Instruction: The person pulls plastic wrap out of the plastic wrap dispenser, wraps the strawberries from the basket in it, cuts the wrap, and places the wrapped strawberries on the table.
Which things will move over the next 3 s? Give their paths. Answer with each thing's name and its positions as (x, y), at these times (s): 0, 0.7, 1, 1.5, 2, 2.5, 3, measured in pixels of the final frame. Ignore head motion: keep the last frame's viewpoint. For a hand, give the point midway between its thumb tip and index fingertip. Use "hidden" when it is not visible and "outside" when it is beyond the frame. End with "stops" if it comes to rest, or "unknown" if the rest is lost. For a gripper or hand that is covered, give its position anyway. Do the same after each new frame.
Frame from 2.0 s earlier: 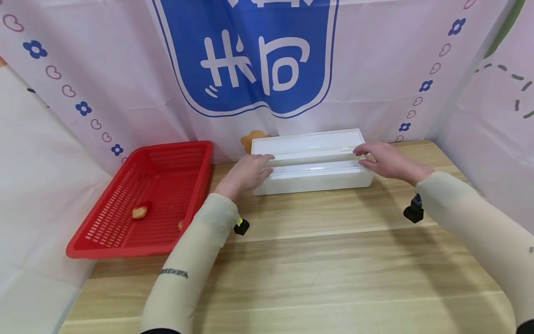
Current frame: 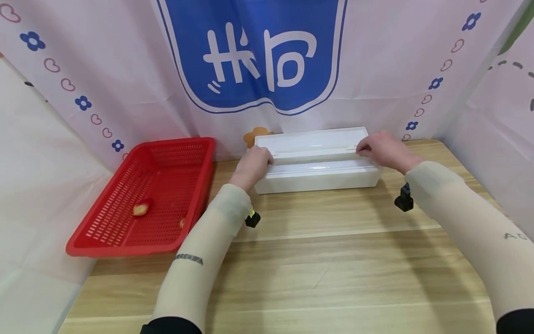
clear plastic wrap sheet: (315, 161) (318, 157) (318, 150) (319, 143) (318, 134) (319, 124) (319, 115)
left hand: (260, 164) (261, 152) (261, 145) (258, 133) (257, 113) (254, 94) (251, 72)
right hand: (352, 154) (357, 143) (359, 137) (363, 121) (367, 103) (374, 82) (383, 56)

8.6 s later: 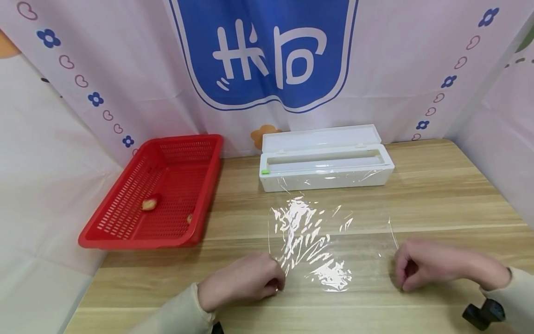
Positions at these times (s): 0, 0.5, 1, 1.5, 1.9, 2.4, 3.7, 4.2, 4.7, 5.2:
left hand: (271, 290) (266, 287) (266, 282) (255, 248) (216, 208) (173, 165) (155, 198) (156, 203) (159, 204) (160, 199)

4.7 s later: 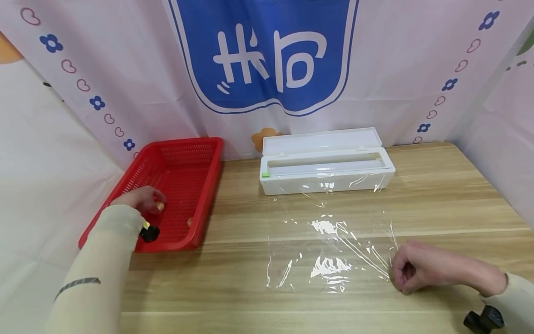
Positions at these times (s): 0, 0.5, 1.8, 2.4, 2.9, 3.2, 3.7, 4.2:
red and yellow strawberry: (159, 203) (161, 200) (202, 164) (259, 190) (295, 213) (312, 228) (332, 244) (338, 264)
left hand: (159, 207) (160, 202) (201, 169) (255, 200) (293, 227) (308, 242) (325, 261) (332, 276)

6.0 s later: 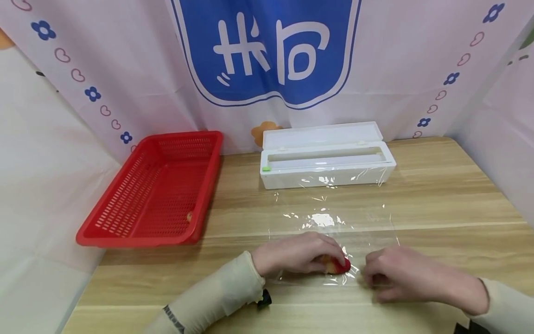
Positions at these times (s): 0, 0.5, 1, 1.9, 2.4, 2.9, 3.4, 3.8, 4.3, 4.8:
right hand: (367, 292) (351, 280) (350, 269) (348, 261) (358, 271) (380, 275) (395, 270) (382, 251) (332, 263) (325, 264)

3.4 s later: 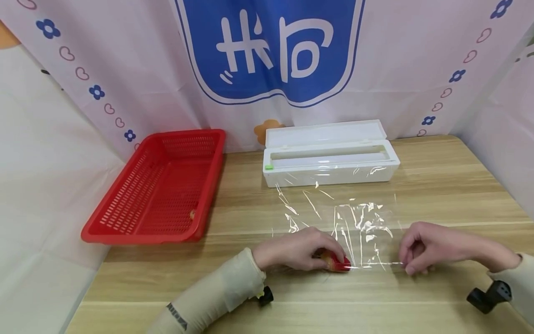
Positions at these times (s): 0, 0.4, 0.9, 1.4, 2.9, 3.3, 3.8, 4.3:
red and yellow strawberry: (336, 263) (336, 262) (336, 262) (338, 263) (336, 257) (336, 257) (334, 254) (336, 248)
left hand: (329, 263) (328, 263) (327, 263) (329, 265) (282, 263) (264, 256) (314, 278) (326, 259)
right hand: (399, 269) (385, 250) (334, 261) (327, 263) (328, 259) stops

